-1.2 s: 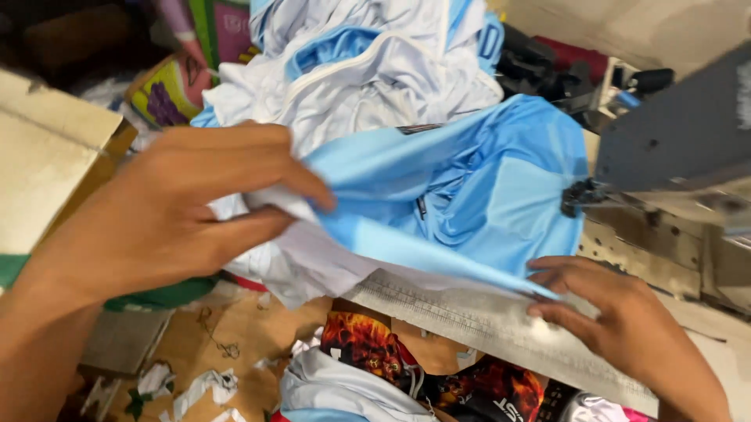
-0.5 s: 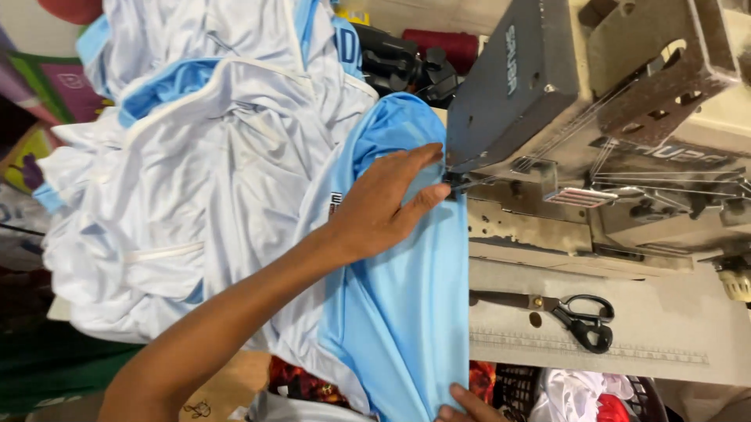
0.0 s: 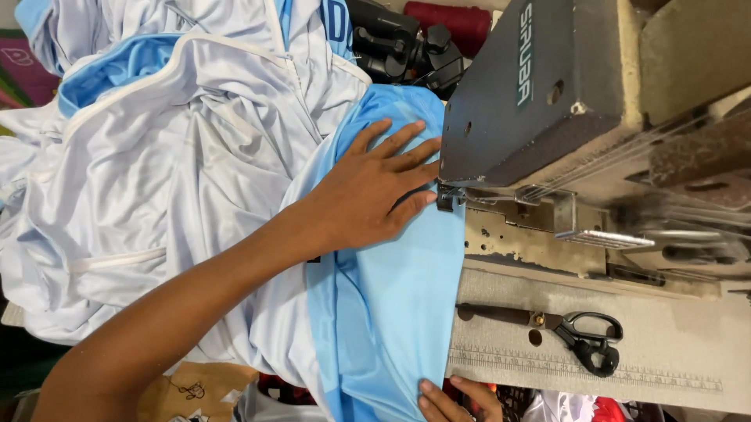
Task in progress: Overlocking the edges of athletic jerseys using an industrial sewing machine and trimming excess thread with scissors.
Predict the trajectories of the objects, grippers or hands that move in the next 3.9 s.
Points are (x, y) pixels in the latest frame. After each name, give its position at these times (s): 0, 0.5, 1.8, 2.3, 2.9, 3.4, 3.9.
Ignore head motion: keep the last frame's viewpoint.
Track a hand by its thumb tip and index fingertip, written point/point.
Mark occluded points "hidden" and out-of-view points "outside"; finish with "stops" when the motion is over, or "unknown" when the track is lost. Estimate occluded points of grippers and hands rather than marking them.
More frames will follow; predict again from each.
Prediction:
light blue and white jersey: (387, 264) (383, 240) (279, 270) outside (380, 272) (376, 246) (381, 216)
left hand: (430, 195)/(440, 170) (434, 139)/(447, 119) (171, 342)/(23, 334) unknown
right hand: (437, 404)/(421, 398) (446, 351)/(422, 339) (416, 344)/(444, 336) outside outside (420, 376)/(409, 361) (420, 316)/(428, 307)

